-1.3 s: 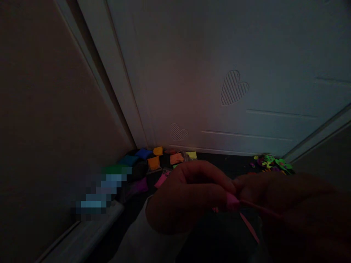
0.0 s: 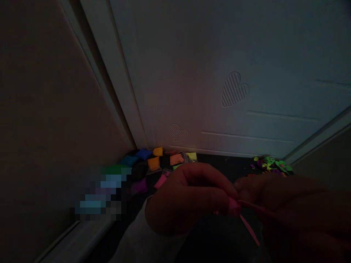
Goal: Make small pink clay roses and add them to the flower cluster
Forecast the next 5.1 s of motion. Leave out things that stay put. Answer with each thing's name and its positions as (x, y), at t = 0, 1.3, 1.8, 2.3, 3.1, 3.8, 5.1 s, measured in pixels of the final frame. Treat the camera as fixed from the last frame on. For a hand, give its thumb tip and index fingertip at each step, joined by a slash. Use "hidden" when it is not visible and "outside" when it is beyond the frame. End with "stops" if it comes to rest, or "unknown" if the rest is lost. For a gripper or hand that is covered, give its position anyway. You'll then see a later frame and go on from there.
small pink clay rose: (234, 207) (237, 214) (237, 216) (237, 216) (235, 210) (235, 211) (237, 198)
left hand: (233, 205)/(234, 198) (230, 206)/(236, 208) (230, 206)/(236, 212) (232, 208)/(238, 206) (231, 206)/(234, 201) (227, 205)/(235, 202) (231, 194)/(230, 193)

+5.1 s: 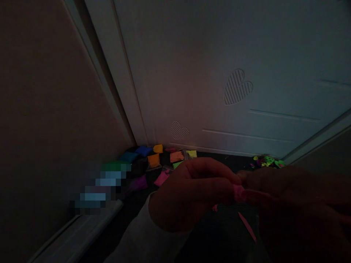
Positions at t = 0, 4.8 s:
small pink clay rose: (239, 193) (203, 149)
left hand: (233, 189)/(232, 188) (200, 150)/(200, 149)

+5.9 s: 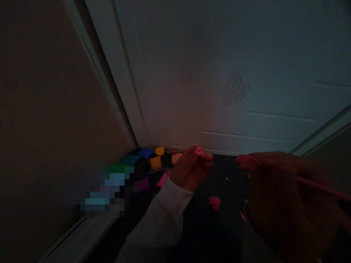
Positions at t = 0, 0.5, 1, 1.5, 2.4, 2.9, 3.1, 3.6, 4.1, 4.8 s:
small pink clay rose: (199, 151) (210, 146) (217, 151) (219, 153) (220, 157) (222, 158) (221, 156) (207, 147) (217, 150) (221, 154)
long pink sculpting tool: (304, 181) (280, 182) (283, 185) (281, 183) (281, 177) (281, 173) (281, 172) (280, 173) (280, 174) (282, 170)
left hand: (199, 153)/(197, 152) (204, 148)/(212, 148) (210, 152)/(218, 151) (211, 154)/(221, 155) (213, 154)/(220, 158) (214, 155)/(223, 159) (214, 154)/(223, 159) (206, 147)/(210, 152) (209, 149)/(217, 150) (212, 152)/(220, 156)
right hand: (280, 169)/(269, 167) (243, 172)/(243, 163) (239, 174)/(240, 163) (241, 173)/(239, 163) (246, 175)/(247, 168) (243, 171)/(254, 165) (242, 171)/(253, 165) (248, 171)/(256, 165) (240, 168)/(247, 163) (242, 167)/(251, 161)

